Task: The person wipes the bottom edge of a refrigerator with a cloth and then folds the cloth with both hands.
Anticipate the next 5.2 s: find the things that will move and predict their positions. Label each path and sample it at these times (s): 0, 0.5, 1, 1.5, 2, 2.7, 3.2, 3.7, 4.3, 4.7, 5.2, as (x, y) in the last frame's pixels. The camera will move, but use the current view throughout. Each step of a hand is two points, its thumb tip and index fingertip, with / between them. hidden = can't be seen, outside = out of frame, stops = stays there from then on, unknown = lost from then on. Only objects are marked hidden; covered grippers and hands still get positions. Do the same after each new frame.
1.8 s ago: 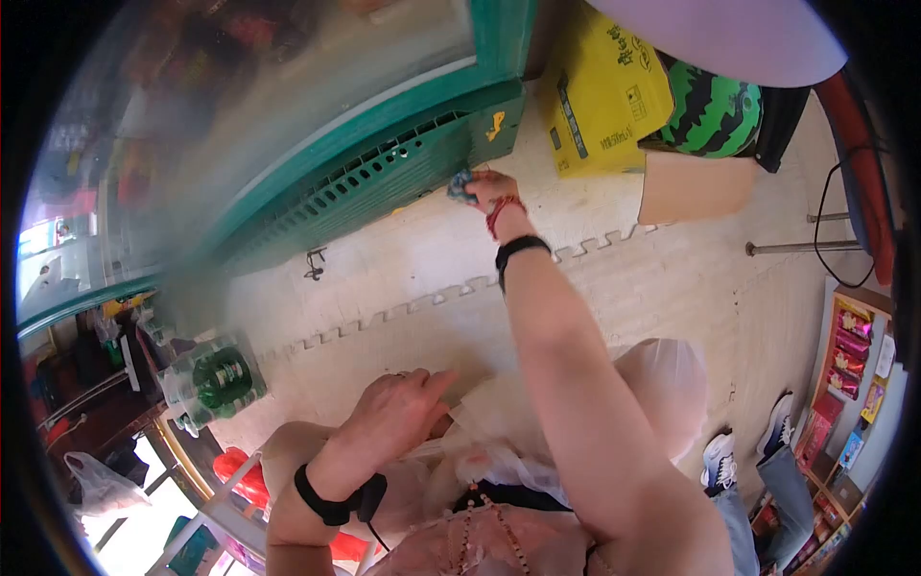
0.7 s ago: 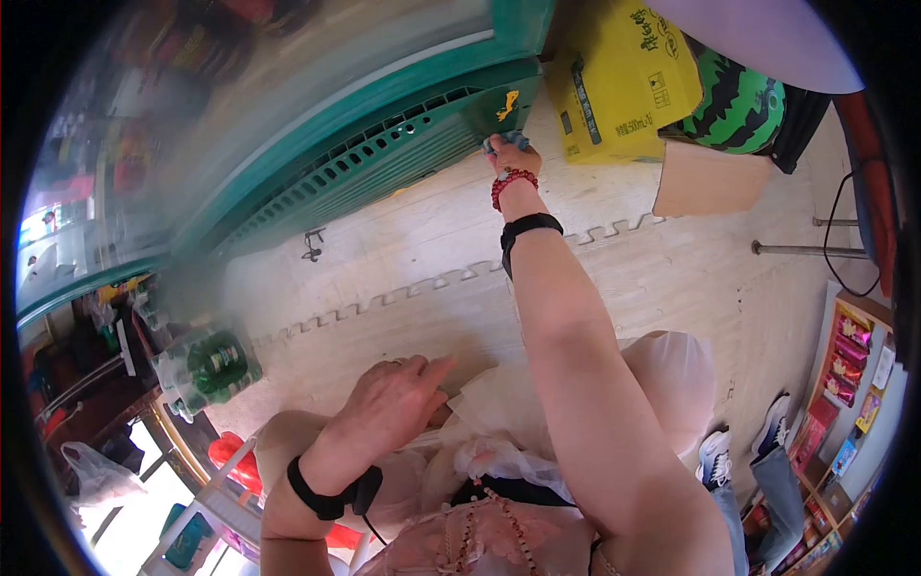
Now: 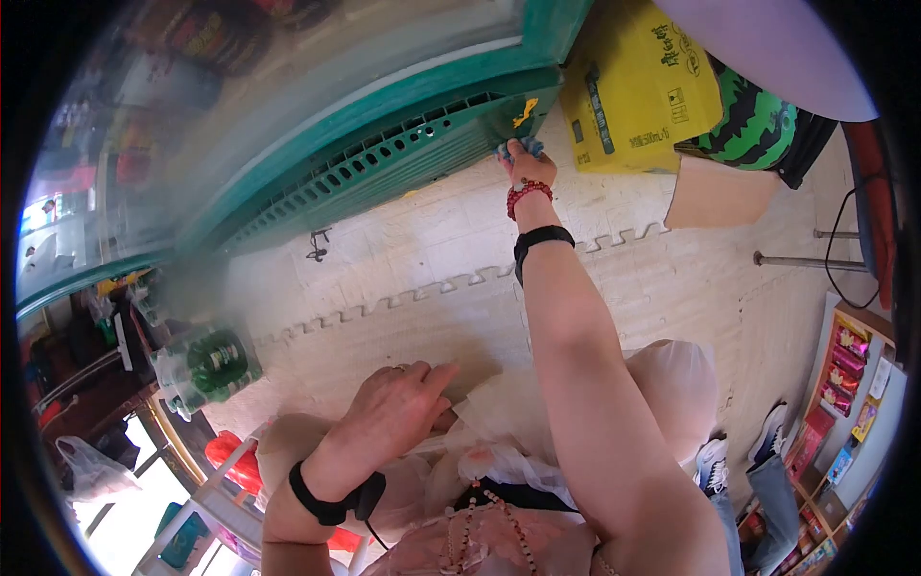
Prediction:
blue patterned cloth: (520, 147) (519, 147) (518, 146) (520, 132) (487, 158) (511, 141) (510, 139) (515, 131) (514, 132) (517, 133) (521, 128)
left hand: (440, 400)/(450, 373) (442, 399)/(451, 372) (440, 400)/(449, 373) (452, 407)/(458, 379) (448, 411)/(455, 383) (453, 407)/(464, 376) (457, 404)/(466, 373) (463, 401)/(474, 371) (464, 407)/(473, 374) stops
right hand: (511, 141)/(518, 143) (510, 140)/(516, 143) (511, 140)/(515, 143) (514, 131)/(516, 133) (491, 151)/(487, 149) (514, 133)/(520, 135) (521, 134)/(524, 130) (528, 121)/(539, 123) (526, 126)/(536, 125) (528, 122)/(540, 123) (532, 122)/(544, 121)

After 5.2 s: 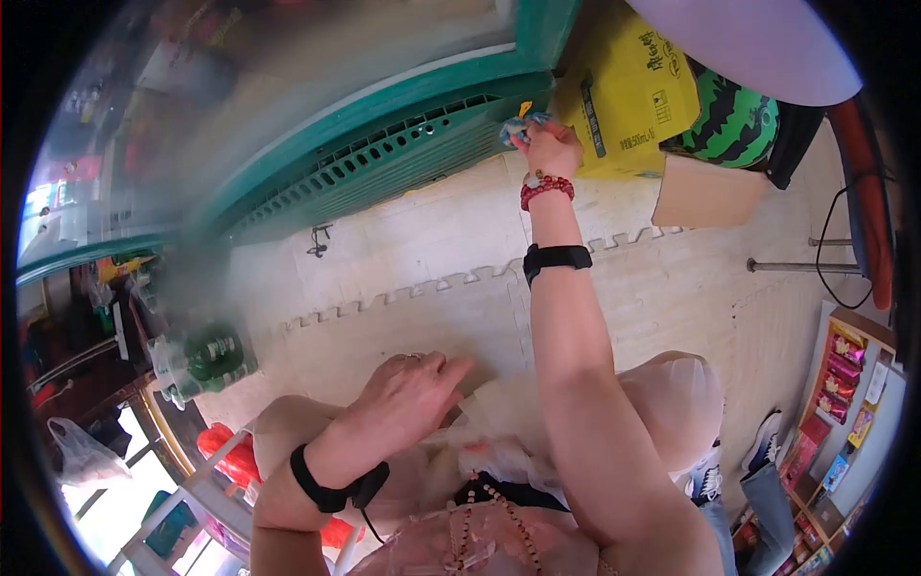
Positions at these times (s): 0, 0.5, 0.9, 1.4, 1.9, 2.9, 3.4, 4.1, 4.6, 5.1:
blue patterned cloth: (517, 131) (522, 128) (518, 129) (504, 136) (506, 134) (503, 138) (500, 140) (504, 138) stops

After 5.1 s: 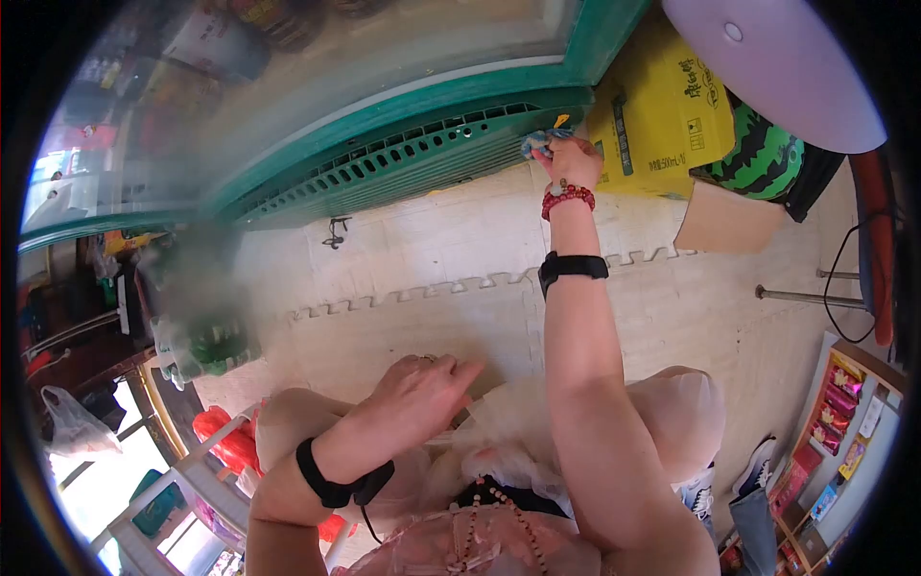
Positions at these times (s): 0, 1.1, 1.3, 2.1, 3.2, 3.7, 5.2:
right hand: (550, 136)/(561, 135) (546, 143)/(552, 142) (542, 148)/(543, 148) (541, 144)/(554, 144) (549, 135)/(558, 135) (543, 148)/(548, 145) (551, 139)/(555, 138)

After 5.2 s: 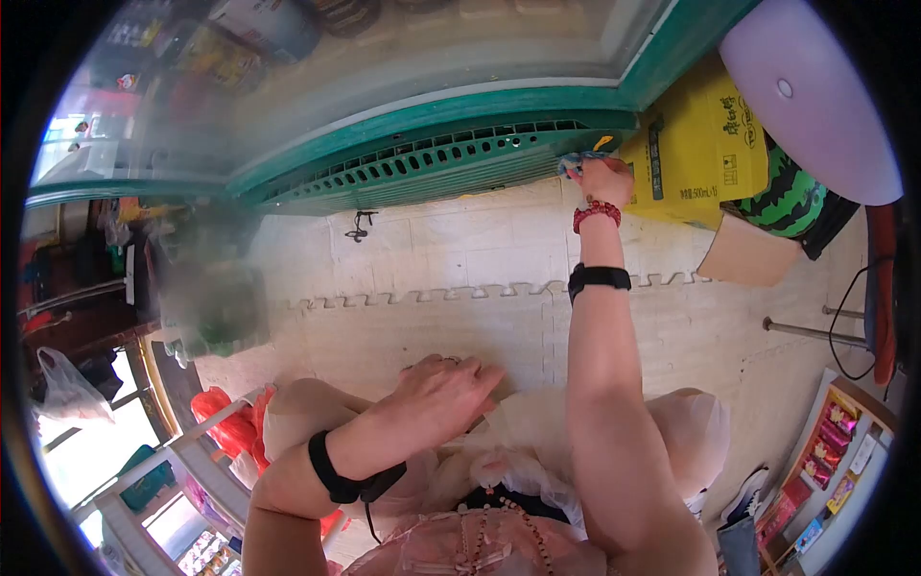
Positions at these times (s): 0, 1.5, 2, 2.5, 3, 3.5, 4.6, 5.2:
blue patterned cloth: (574, 163) (572, 187) (579, 168) (575, 170) (579, 166) (580, 164) (565, 217) (602, 163)
left hand: (481, 406)/(492, 374) (503, 410)/(517, 380) (497, 402)/(510, 373) (497, 399)/(510, 368) (495, 400)/(508, 369) (498, 401)/(509, 369) (496, 409)/(506, 378) (489, 406)/(499, 379)
right hand: (588, 157)/(592, 156) (590, 171)/(594, 167) (597, 156)/(605, 156) (589, 159)/(597, 158) (595, 160)/(602, 157) (597, 156)/(603, 155) (576, 202)/(575, 192) (620, 164)/(619, 163)

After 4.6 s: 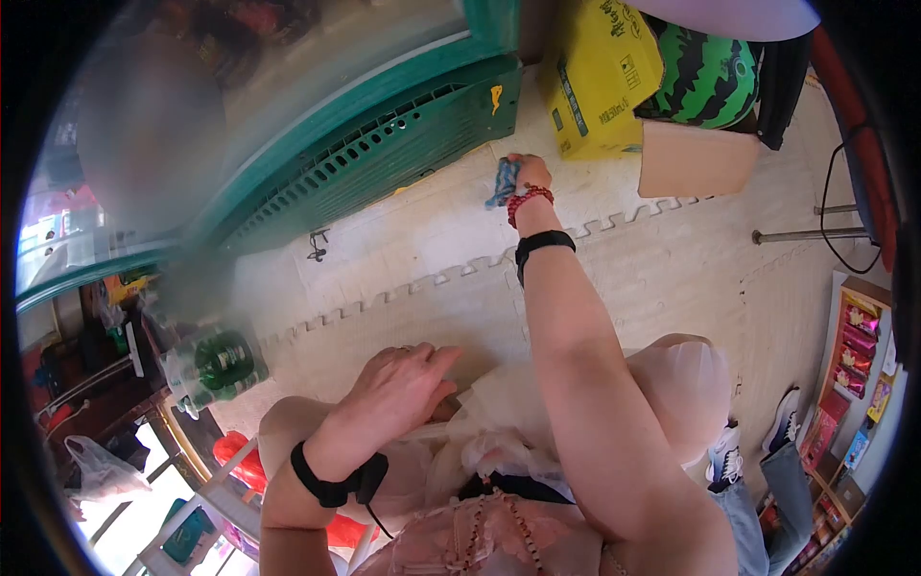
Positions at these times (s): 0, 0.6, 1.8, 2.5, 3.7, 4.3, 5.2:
blue patterned cloth: (504, 181) (514, 117) (506, 132) (484, 131) (500, 133) stops
right hand: (510, 164)/(507, 154) (532, 112)/(532, 111) (521, 123)/(518, 117) (500, 128)/(504, 118) (515, 117)/(516, 114) (519, 111)/(523, 107) (511, 118)/(514, 111)

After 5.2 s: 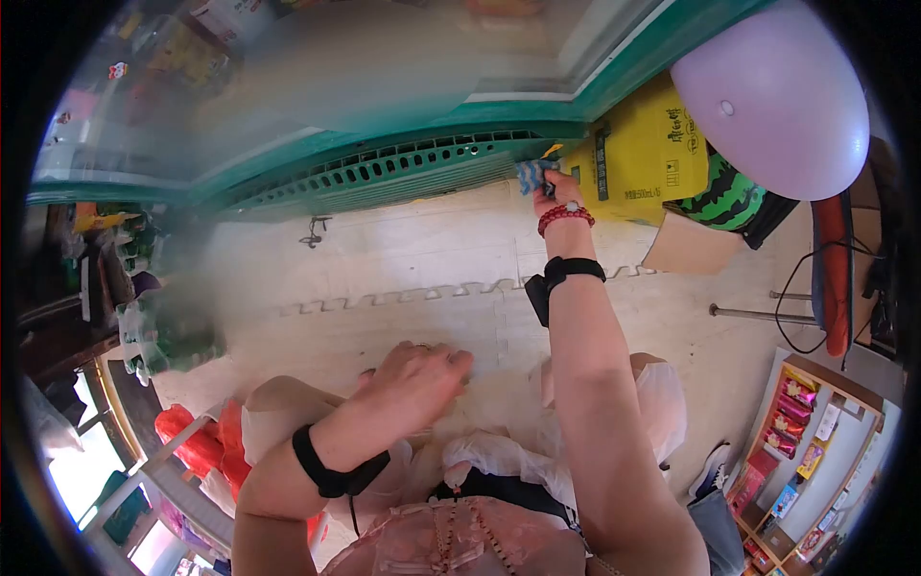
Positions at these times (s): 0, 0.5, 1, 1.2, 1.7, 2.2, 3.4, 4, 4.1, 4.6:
blue patterned cloth: (535, 176) (556, 161) (543, 176) (478, 186) (489, 181) (506, 196) (420, 296) (496, 330) (516, 320) (509, 389)
left hand: (454, 389)/(459, 364) (460, 387)/(464, 363) (463, 403)/(467, 375) (462, 403)/(470, 376) (457, 388)/(465, 359) (499, 364)/(505, 343) (561, 444)/(610, 439) (272, 283)/(276, 271) (290, 285)/(292, 268) (338, 256)/(333, 240)
right hand: (548, 168)/(551, 162) (577, 156)/(579, 150) (569, 168)/(580, 166) (491, 182)/(507, 175) (504, 169)/(513, 161) (519, 168)/(512, 155) (409, 258)/(407, 209) (518, 308)/(485, 291) (528, 308)/(497, 290) (520, 386)/(505, 354)

